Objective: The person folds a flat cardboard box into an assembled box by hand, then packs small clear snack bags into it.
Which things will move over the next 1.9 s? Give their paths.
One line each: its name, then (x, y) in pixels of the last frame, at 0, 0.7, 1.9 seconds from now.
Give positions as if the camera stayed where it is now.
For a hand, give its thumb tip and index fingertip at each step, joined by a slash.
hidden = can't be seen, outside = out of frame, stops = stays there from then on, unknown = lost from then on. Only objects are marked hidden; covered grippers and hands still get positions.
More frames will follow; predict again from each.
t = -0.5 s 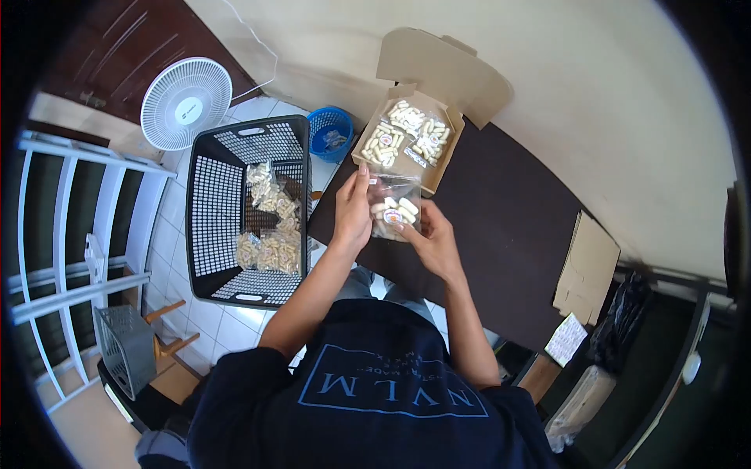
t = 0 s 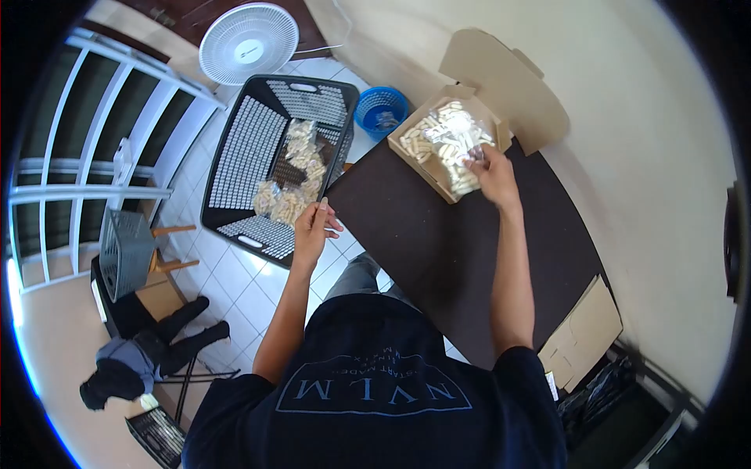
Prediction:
clear bag of pale snacks: (462, 159) (450, 160) (347, 146)
left hand: (323, 204)/(332, 215) (241, 212)/(245, 213) (264, 178)/(267, 181)
right hand: (466, 162)/(472, 154) (445, 167)/(452, 164) (310, 200)/(322, 194)

